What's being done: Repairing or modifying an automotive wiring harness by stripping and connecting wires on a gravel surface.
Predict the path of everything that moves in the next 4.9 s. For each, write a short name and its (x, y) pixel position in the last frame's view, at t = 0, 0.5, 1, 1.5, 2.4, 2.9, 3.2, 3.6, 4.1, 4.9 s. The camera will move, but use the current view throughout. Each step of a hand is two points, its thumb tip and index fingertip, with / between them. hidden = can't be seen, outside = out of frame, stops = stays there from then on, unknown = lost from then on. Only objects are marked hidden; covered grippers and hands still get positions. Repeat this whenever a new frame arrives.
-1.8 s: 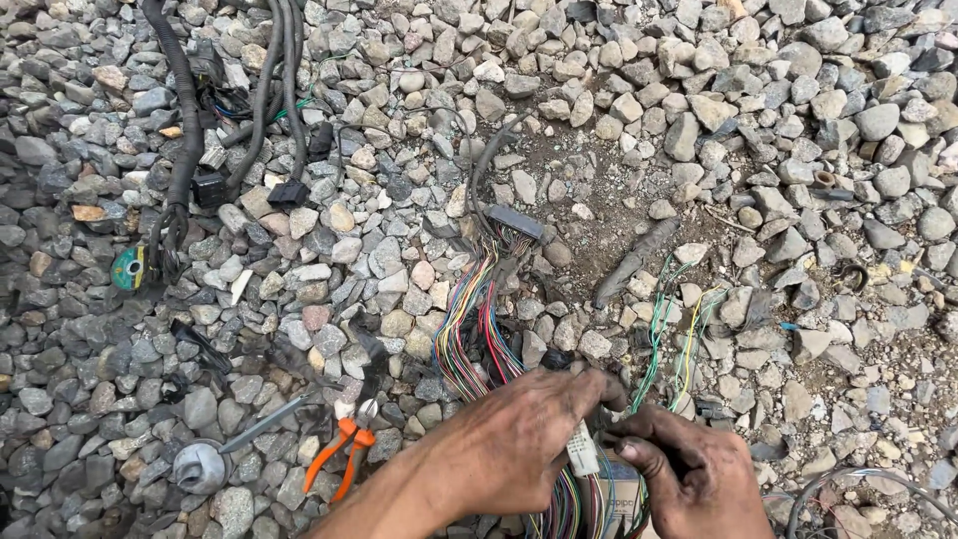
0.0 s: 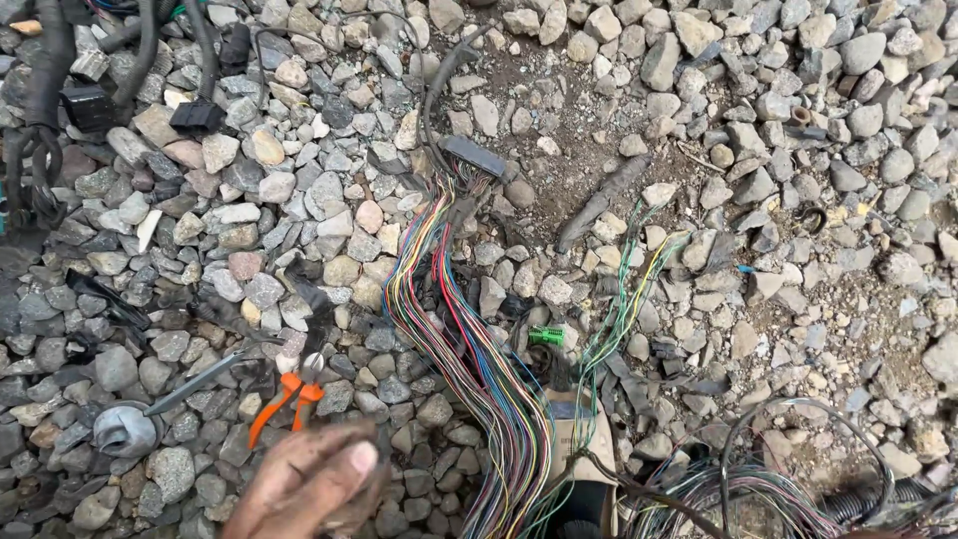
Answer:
thin wire branch with white connector: (659, 499) (720, 484) (759, 439) (776, 415) (778, 423) (784, 404) (780, 407) (775, 454) (779, 400) (766, 403)
left hand: outside (297, 231)/(335, 176) (618, 496)/(632, 436) (652, 442)/(658, 438) (639, 455)/(657, 419) (682, 476)/(674, 395) (645, 416)/(650, 410) (641, 379)/(636, 381) (678, 377)/(683, 360) (675, 415)/(673, 388)
right hand: outside/(836, 520) (813, 502)/(759, 505) (896, 422)/(808, 452) (937, 384)/(859, 420) (943, 391)/(825, 362) outside/(836, 379) outside/(846, 378) outside/(843, 431) (924, 410)/(821, 376) (911, 408)/(795, 381)

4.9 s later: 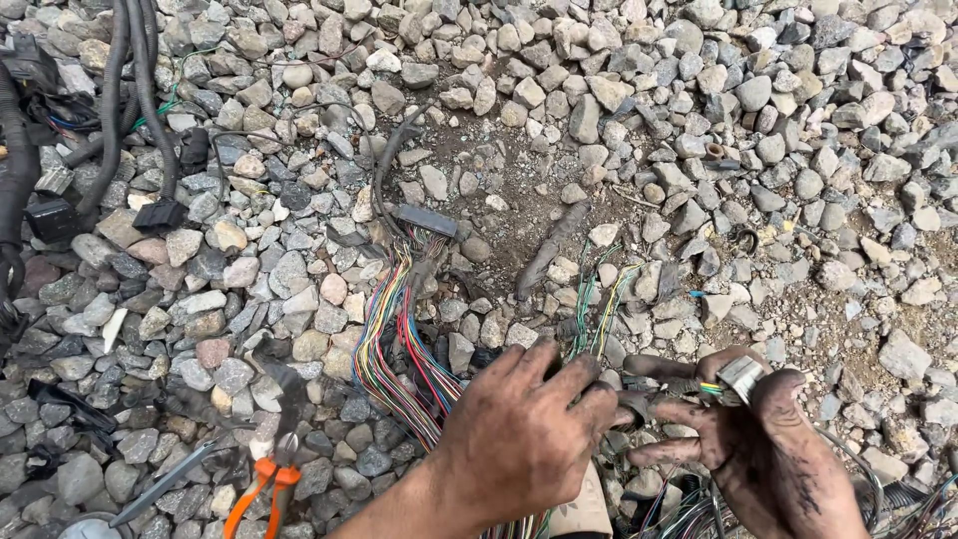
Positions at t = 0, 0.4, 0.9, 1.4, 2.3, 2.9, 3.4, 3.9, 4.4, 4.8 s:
thin wire branch with white connector: (674, 389) (652, 395) (656, 400) (660, 453) (598, 401) (670, 404) (538, 433) (528, 426) (508, 479) (507, 490)
left hand: (599, 415)/(596, 391) (560, 338)/(570, 387) (637, 436)/(622, 378) (576, 463)/(606, 443) (551, 413)/(579, 378) (314, 356)/(328, 330) (102, 481)/(95, 467) (175, 496)/(175, 478) (489, 518)/(483, 456) (490, 511)/(481, 474)
right hand: (784, 372)/(698, 365) (740, 371)/(676, 378) (744, 386)/(672, 390) (711, 426)/(675, 435) (646, 427)/(633, 465) (672, 431)/(643, 429) (556, 463)/(553, 443) (547, 445)/(546, 430) (514, 482)/(520, 459) (511, 502)/(512, 469)

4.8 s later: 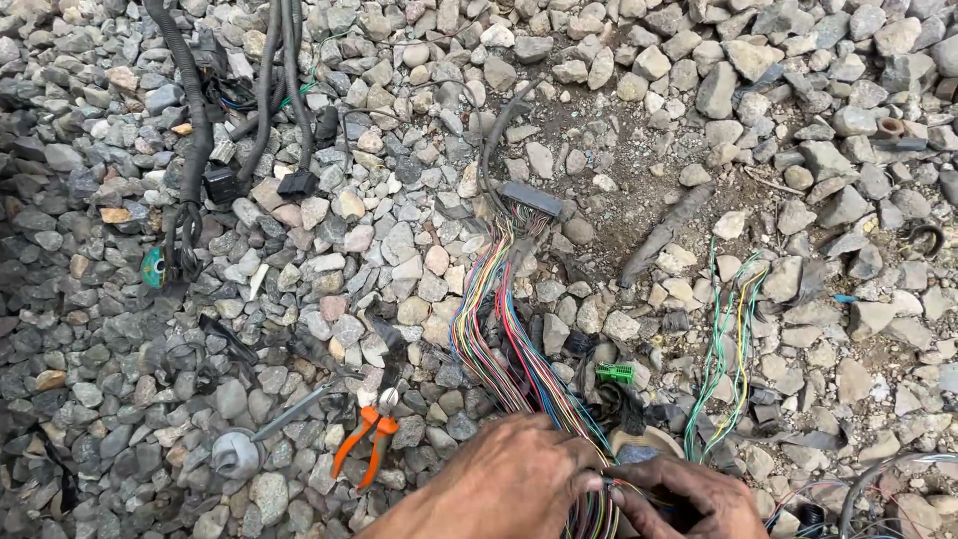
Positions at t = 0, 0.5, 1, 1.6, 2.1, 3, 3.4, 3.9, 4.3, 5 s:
thin wire branch with white connector: (611, 485) outside (629, 527) (632, 437) (618, 443) (619, 465) (601, 518) (647, 408) (613, 523) (668, 413)
left hand: (587, 498)/(583, 460) (585, 530)/(584, 528) (601, 538)/outside (629, 455)/(634, 467) (605, 445)/(605, 497) (594, 458)/(601, 443) (598, 491)/(601, 492) (619, 426)/(621, 458) (592, 427)/(583, 417) (412, 325)/(434, 297)
right hand: (615, 499)/(621, 466) outside (642, 513)/(652, 497) (654, 463)/(669, 450) (655, 464)/(654, 434) (634, 483)/(634, 451) (640, 528)/(634, 520) (662, 444)/(667, 414) (658, 531)/(647, 502) (697, 435)/(687, 419)

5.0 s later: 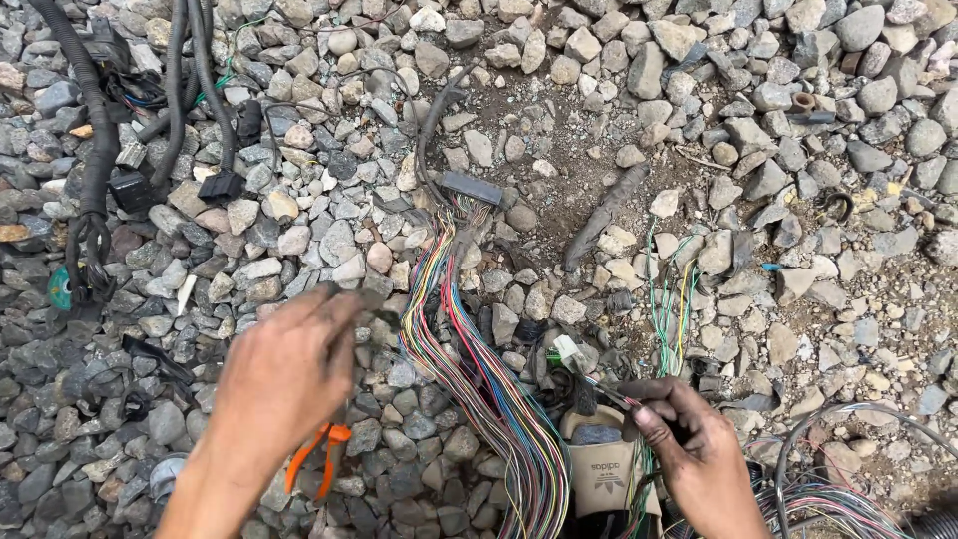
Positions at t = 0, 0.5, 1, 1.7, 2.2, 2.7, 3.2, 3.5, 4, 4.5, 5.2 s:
thin wire branch with white connector: (611, 392) (601, 435) (565, 446) (567, 439) (569, 444) (580, 446) (570, 443) (573, 444) (581, 428) (584, 410) (605, 488)
left hand: (340, 333)/(363, 300) (549, 464)/(549, 381) (521, 481)/(539, 440) (542, 481)/(543, 446) (548, 481)/(550, 446) (566, 498)/(564, 468) (571, 462)/(556, 436) (564, 441)/(563, 452) (570, 433)/(550, 426) (595, 430)/(593, 428) (595, 484)/(605, 466)
right hand: (639, 411)/(629, 396) (618, 439)/(614, 435) (577, 464)/(581, 434) (584, 455)/(587, 425) (584, 462)/(587, 433) (614, 455)/(587, 418) (616, 453)/(595, 422) (611, 453)/(587, 428) (606, 434)/(603, 400) (609, 437)/(616, 426) (653, 518)/(631, 506)

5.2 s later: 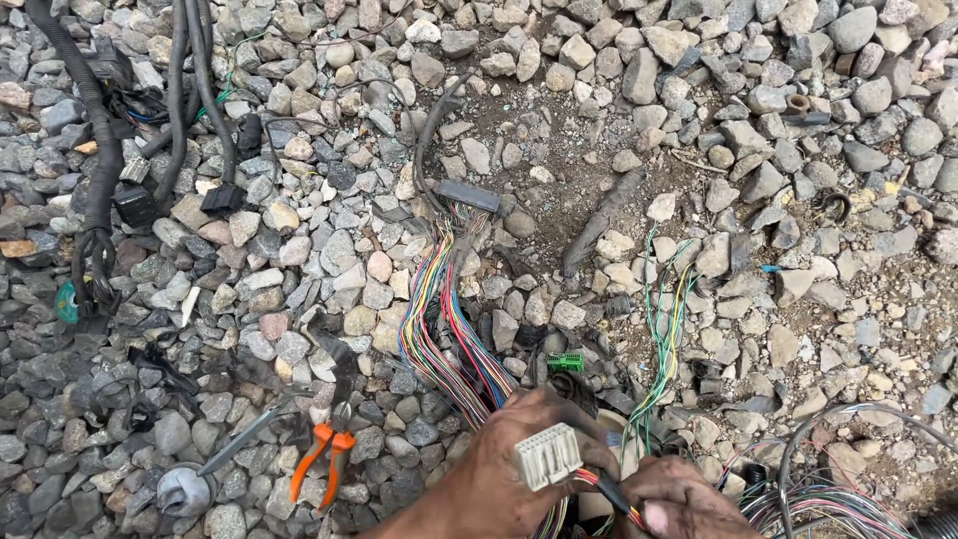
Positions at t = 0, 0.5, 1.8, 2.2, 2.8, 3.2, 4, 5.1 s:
orange-handled cutting pliers: (329, 445) (329, 445) (329, 445) (328, 457) (350, 402) (506, 422) (524, 415) (407, 355)
thin wire branch with white connector: (608, 488) (606, 512) (603, 397) (652, 387) (586, 402) (587, 394) (564, 401) (572, 382)
left hand: (596, 485)/(606, 466) (552, 530)/(556, 503) (539, 490)/(533, 411) (344, 447)/(317, 433) (360, 458)/(351, 449) (471, 502)/(495, 431) (486, 478)/(493, 406) (427, 392)/(440, 366)
right hand: (657, 517)/(636, 506) outside (602, 415)/(586, 405) (679, 363)/(632, 357) (599, 390)/(580, 379) (589, 395)/(590, 378) (570, 402)/(575, 387) (574, 391)/(577, 388)

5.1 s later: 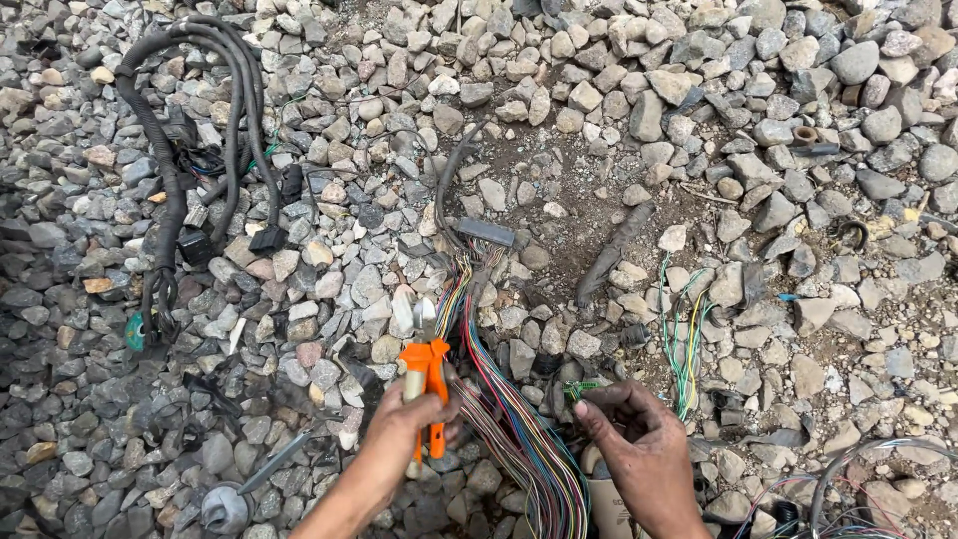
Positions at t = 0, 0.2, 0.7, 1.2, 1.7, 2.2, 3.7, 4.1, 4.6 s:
orange-handled cutting pliers: (425, 367) (277, 368) (153, 487) (422, 324) (461, 300) (565, 463) (526, 384) (535, 387) (568, 432)
thin wire branch with white connector: (578, 397) (584, 398) (661, 383) (586, 383) (590, 369) stops
multicolored wiring harness with gray connector: (470, 367) (470, 367) (470, 367) (451, 380) (454, 376) (623, 419) (574, 437) (577, 435) (630, 441)
left hand: (444, 406)/(457, 383) (294, 414)/(315, 379) (184, 490)/(141, 508) (436, 345)/(414, 317) (454, 329)/(443, 299) (581, 472)/(563, 409) (551, 404)/(531, 364) (564, 408)/(553, 382) (564, 455)/(566, 404)
right hand: (581, 407)/(585, 405) (590, 413)/(590, 398) (663, 394)/(657, 360) (593, 389)/(630, 322) (591, 376)/(581, 361) (665, 355)/(620, 362) (618, 382)/(579, 380) (620, 385)/(583, 387) (671, 369)/(627, 369)

